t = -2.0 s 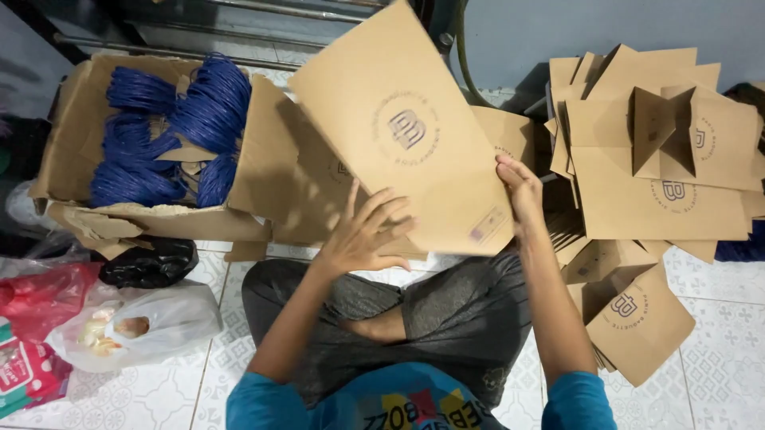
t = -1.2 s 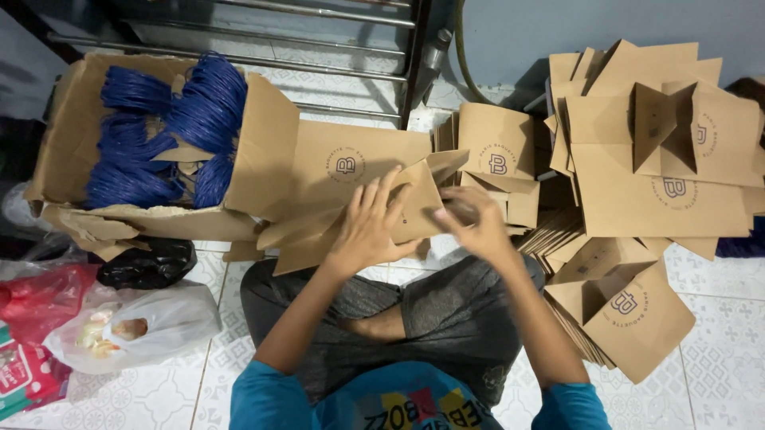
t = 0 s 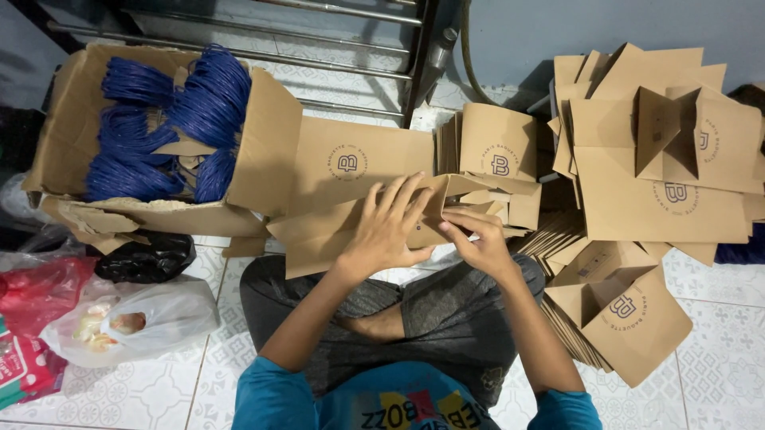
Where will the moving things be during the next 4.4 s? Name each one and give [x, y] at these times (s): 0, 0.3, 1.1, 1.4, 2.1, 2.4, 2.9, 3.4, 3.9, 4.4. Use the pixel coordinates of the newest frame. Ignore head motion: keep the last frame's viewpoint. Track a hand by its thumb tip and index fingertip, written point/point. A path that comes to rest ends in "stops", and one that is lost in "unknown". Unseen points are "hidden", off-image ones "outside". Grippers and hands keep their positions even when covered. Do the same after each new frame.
brown paper bag with logo: [362, 227] [377, 226] [384, 169] [393, 160] [391, 217] [390, 217] [390, 220] [387, 218] [387, 224] [384, 216]
left hand: [430, 247]/[432, 190] [419, 216]/[432, 198] [397, 196]/[392, 173] [357, 211]/[331, 189] [356, 296]/[369, 253] [353, 240]/[351, 223] [370, 249]/[380, 225] [372, 249]/[378, 221] [362, 232]/[364, 205] [361, 258]/[367, 242]
right hand: [439, 222]/[436, 215] [427, 234]/[441, 213] [490, 178]/[489, 173] [434, 209]/[452, 189] [418, 280]/[406, 248] [419, 238]/[418, 227] [413, 252]/[408, 225] [372, 249]/[398, 218] [398, 233]/[404, 199] [401, 258]/[390, 233]

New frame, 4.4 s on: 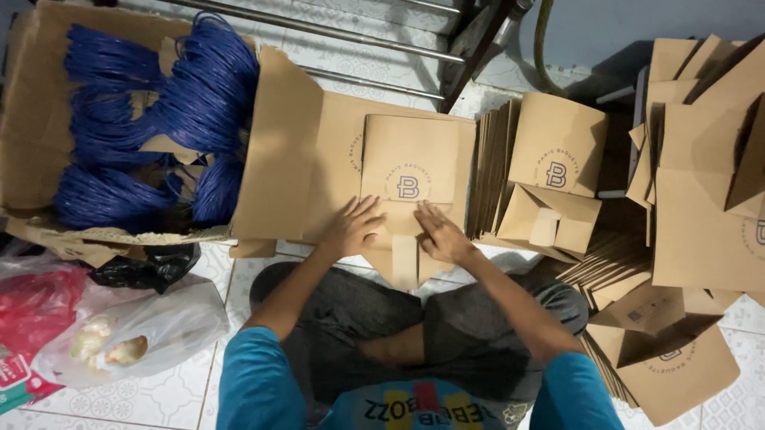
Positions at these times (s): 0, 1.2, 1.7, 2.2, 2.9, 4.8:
brown paper bag with logo: [409, 191] [403, 175] [405, 168] [411, 170] [409, 169] [554, 155]
bunch of folded brown paper bags: [555, 174] [555, 174] [555, 174] [555, 174] [555, 174] outside
left hand: [380, 237]/[387, 218] [374, 258]/[379, 226] [378, 222]/[384, 214] [385, 232]/[388, 219] [368, 228]/[386, 217] [528, 249]/[533, 204]
right hand: [424, 240]/[413, 211] [414, 280]/[420, 233] [418, 230]/[419, 202] [395, 243]/[416, 192] [431, 224]/[429, 204] [687, 223]/[716, 204]

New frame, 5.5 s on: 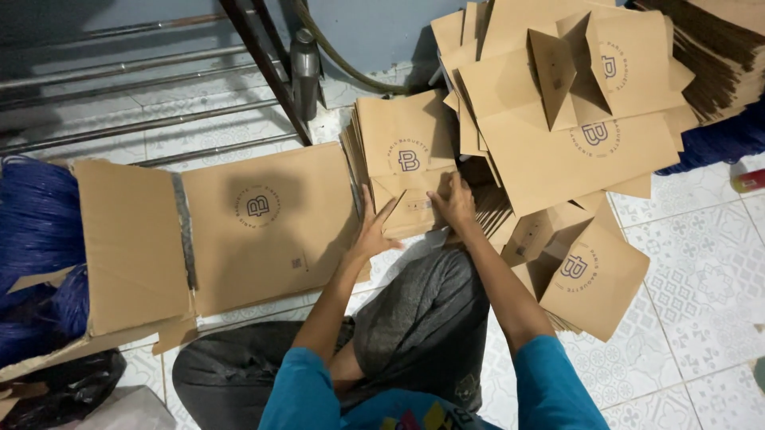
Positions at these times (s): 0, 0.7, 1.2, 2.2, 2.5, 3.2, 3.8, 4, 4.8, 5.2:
bunch of folded brown paper bags: [409, 164] [388, 183] [358, 181] stops
brown paper bag with logo: [274, 225] [274, 225] [274, 225] [304, 217] [307, 215] [313, 218] [308, 220] [305, 221] [333, 187] [376, 201]
left hand: [406, 244]/[391, 195] [394, 243]/[391, 215] [301, 255]/[294, 235] [250, 269]/[229, 254] [248, 264]/[245, 263] [250, 271]/[248, 275] [241, 277]/[244, 277] [245, 276]/[245, 274] [248, 253]/[262, 243] [273, 245]/[277, 241]
right hand: [427, 196]/[447, 181] [432, 232]/[432, 210] [414, 231]/[419, 209] [370, 229]/[374, 209] [369, 229]/[378, 210] [369, 224]/[380, 207] [368, 217]/[377, 209] [365, 218]/[372, 210] [395, 187]/[406, 201] [480, 201]/[482, 215]

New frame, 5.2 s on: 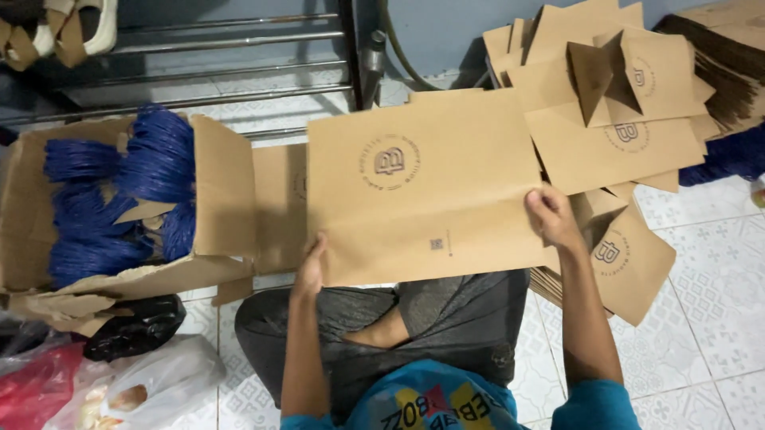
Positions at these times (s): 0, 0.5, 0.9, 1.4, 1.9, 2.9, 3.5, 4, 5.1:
brown paper bag with logo: [424, 191] [376, 171] [352, 159] [357, 185] [339, 216] [334, 206] [323, 214] [352, 229] [388, 197]
left hand: [329, 224]/[327, 225] [294, 232]/[266, 213] [260, 229]/[232, 227] [281, 242]/[285, 224] [277, 242]/[271, 229] [285, 248]/[255, 236] [270, 243]/[244, 241] [260, 263]/[243, 252] [322, 248]/[288, 234]
right hand: [528, 190]/[528, 204] [476, 192]/[488, 180] [465, 183]/[492, 159] [439, 187]/[445, 169] [362, 251]/[355, 224] [411, 238]/[425, 214] [381, 217]/[384, 218] [450, 210]/[452, 202] [480, 208]/[506, 190]

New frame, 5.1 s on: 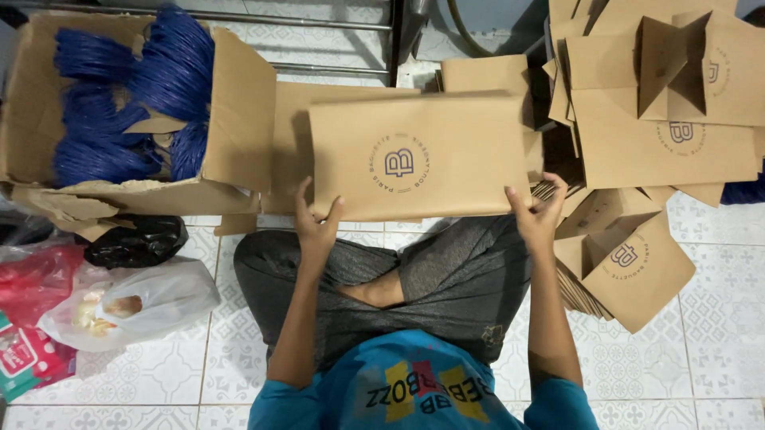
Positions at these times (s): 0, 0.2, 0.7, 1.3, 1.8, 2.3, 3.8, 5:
brown paper bag with logo: [418, 159] [419, 157] [421, 158] [431, 160] [353, 198] [364, 225] [455, 174] [438, 163]
left hand: [340, 199]/[308, 179] [345, 202]/[330, 190] [351, 202]/[338, 190] [339, 230]/[313, 218] [422, 258]/[446, 244] [451, 259]/[466, 222] [305, 210]/[265, 209] [314, 213]/[302, 198]
right hand: [512, 188]/[544, 174] [483, 198]/[509, 175] [435, 205]/[433, 201] [472, 197]/[471, 199] [431, 178]/[439, 151] [454, 166]/[437, 158] [493, 208]/[488, 210] [557, 167]/[593, 135]

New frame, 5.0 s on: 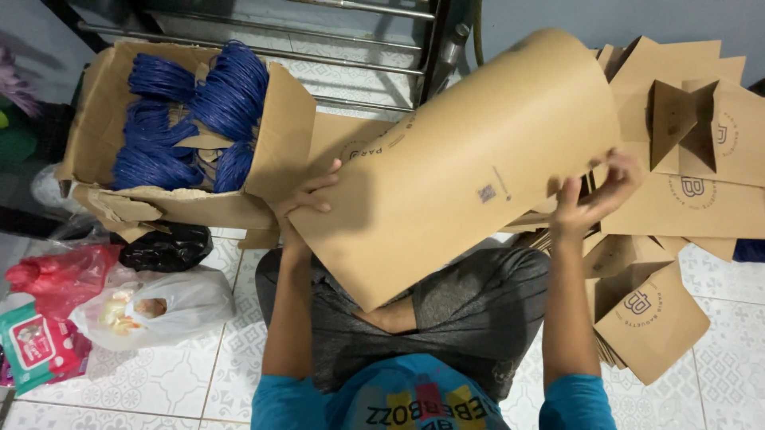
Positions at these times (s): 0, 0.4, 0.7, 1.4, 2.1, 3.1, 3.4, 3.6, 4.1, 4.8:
brown paper bag with logo: [460, 173] [438, 179] [435, 185] [421, 170] [409, 185] [402, 230] [394, 237] [396, 236] [389, 223] [395, 238]
left hand: [346, 209]/[337, 195] [316, 181]/[301, 158] [281, 182]/[288, 158] [322, 198]/[309, 170] [323, 203]/[323, 195] [390, 220]/[399, 222] [381, 222]/[383, 227] [374, 221]/[376, 224] [297, 218]/[304, 223] [315, 236]/[315, 232]
right hand: [567, 184]/[599, 160] [540, 176]/[555, 156] [529, 185]/[562, 155] [500, 198]/[516, 159] [417, 224]/[422, 196] [429, 224]/[432, 226] [499, 221]/[500, 221] [510, 220]/[508, 220] [489, 207]/[492, 207] [366, 238]/[364, 242]

